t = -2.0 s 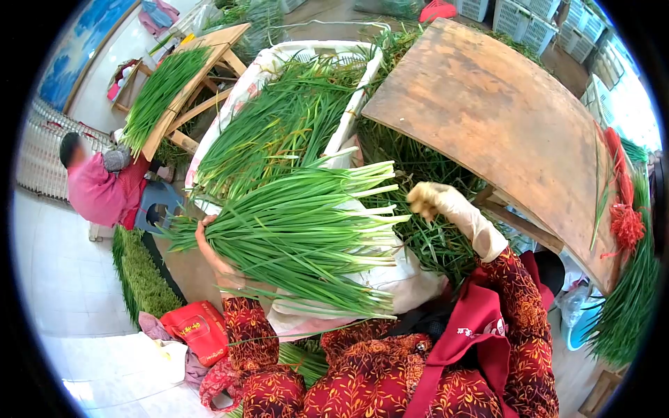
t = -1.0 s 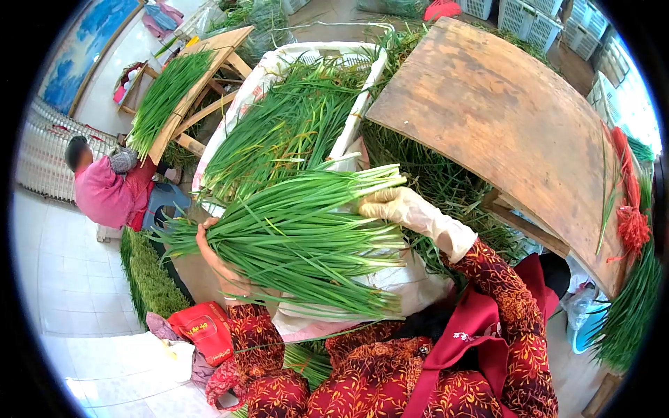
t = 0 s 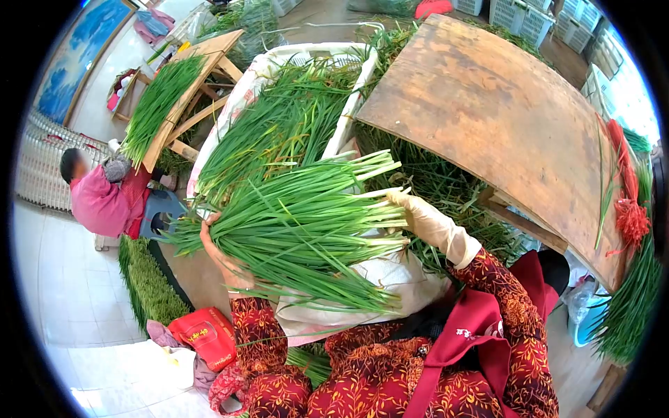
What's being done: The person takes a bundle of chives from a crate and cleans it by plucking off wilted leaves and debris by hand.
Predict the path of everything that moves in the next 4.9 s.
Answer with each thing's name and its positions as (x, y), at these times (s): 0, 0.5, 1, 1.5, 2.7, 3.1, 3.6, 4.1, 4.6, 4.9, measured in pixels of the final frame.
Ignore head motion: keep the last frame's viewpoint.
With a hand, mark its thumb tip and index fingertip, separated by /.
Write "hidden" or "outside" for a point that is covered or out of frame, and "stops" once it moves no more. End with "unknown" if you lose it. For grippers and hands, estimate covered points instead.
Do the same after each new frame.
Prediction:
left hand: (204, 225)/(214, 218) (198, 233)/(204, 229) (203, 233)/(208, 234) (207, 235)/(213, 235) (206, 239)/(214, 236) (203, 238)/(217, 231) (199, 236)/(209, 232) (201, 232)/(208, 232) (204, 238)/(211, 233) (195, 238)/(200, 237)
right hand: (390, 194)/(374, 201) (375, 212)/(365, 211) (404, 204)/(393, 209) (440, 182)/(430, 193) (457, 186)/(439, 204) (379, 207)/(372, 211) (377, 221)/(368, 220) (368, 232)/(366, 219) (413, 174)/(404, 200) (367, 212)/(376, 209)

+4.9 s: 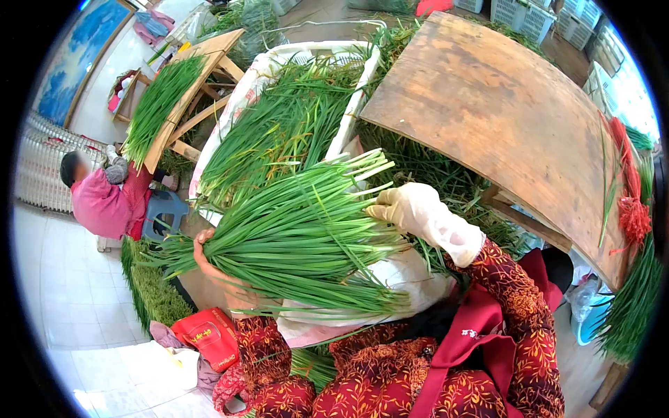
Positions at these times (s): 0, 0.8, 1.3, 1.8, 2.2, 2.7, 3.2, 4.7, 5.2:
bundle of green chives: (291, 234) (247, 192) (224, 88) (272, 45) (300, 36) (250, 75) (219, 79) (242, 86) (226, 114)
left hand: (197, 240)/(203, 239) (105, 177)/(125, 159) unknown
right hand: (372, 213)/(381, 209) (448, 214)/(449, 200) (402, 234)/(401, 206) (393, 248)/(369, 196) (460, 168)/(416, 139) (440, 195)/(422, 213) (434, 208)/(390, 183) (405, 177)/(387, 184) (451, 222)/(452, 233)

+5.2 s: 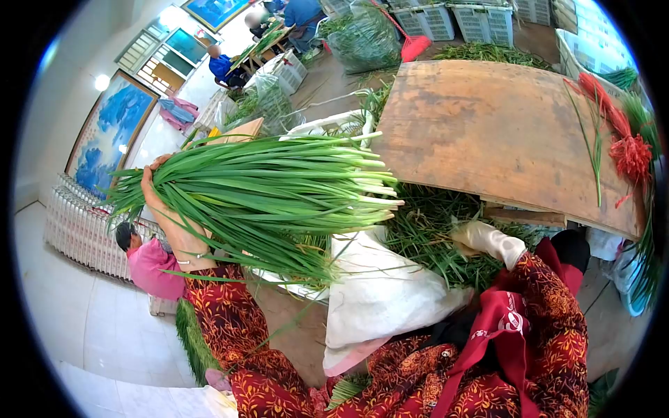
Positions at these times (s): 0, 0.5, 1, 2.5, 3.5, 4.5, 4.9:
bundle of green chives: (259, 190) (254, 191) (253, 196) (261, 177) (259, 184) (259, 205) (256, 197)
left hand: (147, 172)/(164, 156) (148, 167)/(162, 156) (154, 175)/(167, 162) (148, 156)/(163, 147) (157, 159)/(169, 152) (155, 171)/(166, 169) (148, 168)/(161, 166)
right hand: (444, 238)/(449, 247) (357, 225)/(355, 211) (413, 226)/(413, 215) (361, 198)/(353, 207) (371, 179)/(363, 192) (473, 243)/(478, 238) (389, 230)/(379, 208)

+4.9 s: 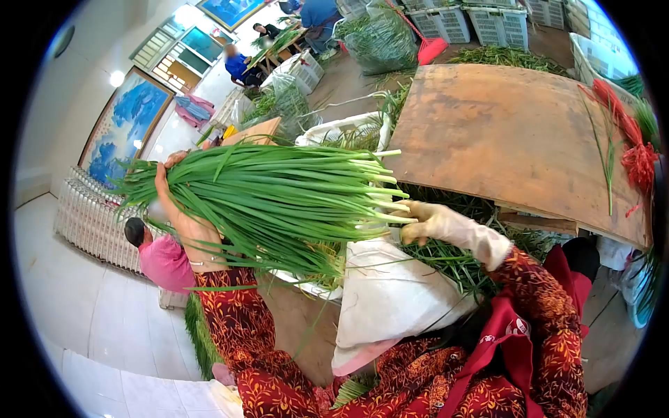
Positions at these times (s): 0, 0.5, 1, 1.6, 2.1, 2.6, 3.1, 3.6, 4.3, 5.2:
bundle of green chives: (272, 196) (261, 200) (248, 204) (264, 197) (265, 200) (261, 186) (257, 185) (255, 169) (270, 178) (269, 167)
left hand: (162, 165)/(175, 163) (150, 173)/(160, 174) (134, 178)/(145, 170) (135, 159)/(146, 160) (144, 161)/(153, 164) (143, 157)/(159, 145) (144, 143)/(162, 132) (137, 131)/(156, 117) (154, 142)/(166, 139) (151, 142)/(165, 126)
right hand: (406, 234)/(396, 211) (410, 190)/(402, 189) (456, 240)/(454, 234) (391, 194)/(369, 191) (438, 237)/(439, 234) (403, 206)/(409, 199) (405, 217)/(409, 212) (334, 248)/(331, 241) (406, 240)/(406, 249) (365, 219)/(363, 231)

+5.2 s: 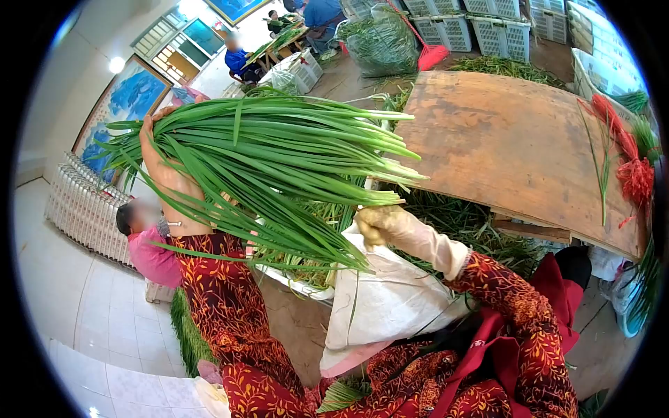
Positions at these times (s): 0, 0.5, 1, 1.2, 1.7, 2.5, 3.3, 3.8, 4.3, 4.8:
bundle of green chives: (267, 157) (261, 158) (264, 149) (268, 156) (260, 170) (273, 201) (332, 174) (328, 179) (325, 180) (304, 214)
single chive stalk: hidden hidden hidden (379, 208) (420, 216) (365, 148) (422, 122) (386, 133) (373, 120) hidden
long thin chive leaf: hidden hidden hidden hidden hidden hidden hidden (507, 166) (499, 179) (491, 190)
left hand: (146, 121)/(162, 106) (157, 105)/(178, 97) (150, 107)/(169, 102) (151, 111)/(165, 111) (157, 134)/(176, 122) (245, 118)/(259, 119) (359, 134)/(356, 133) (345, 132)/(343, 132) (337, 125)/(330, 128) (234, 142)/(250, 131)
right hand: (363, 216)/(360, 228) (405, 252)/(398, 230) (384, 240)/(380, 250) (402, 239)/(403, 258) (451, 247)/(454, 263) (434, 155)/(442, 181) (528, 76)/(528, 129) (634, 106)/(618, 130) (415, 142)/(401, 111) unknown

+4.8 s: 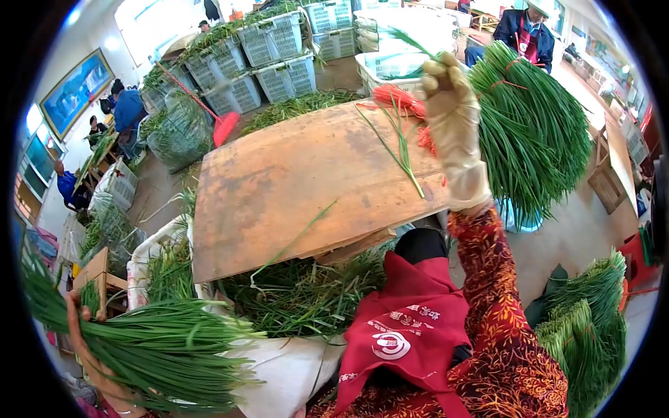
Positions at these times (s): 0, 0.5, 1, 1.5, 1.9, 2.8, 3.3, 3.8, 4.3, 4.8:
bundle of green chives: (146, 347) (148, 346) (118, 317) (97, 308) (102, 311) (99, 251) (141, 271) (160, 328) (211, 391) (212, 396)
single chive stalk: (420, 48) (405, 148) (399, 149) stops
left hand: (71, 305)/(77, 290) (83, 337)/(70, 295) (40, 275)/(47, 280) unknown
right hand: (444, 71)/(424, 62) (414, 179)/(417, 174) (245, 334)/(232, 322) (206, 359)/(210, 345) (233, 350)/(236, 335) (124, 295)/(110, 215) (108, 270)/(104, 255) (183, 216)/(181, 213) (263, 306)/(264, 304) (217, 318)/(204, 303)

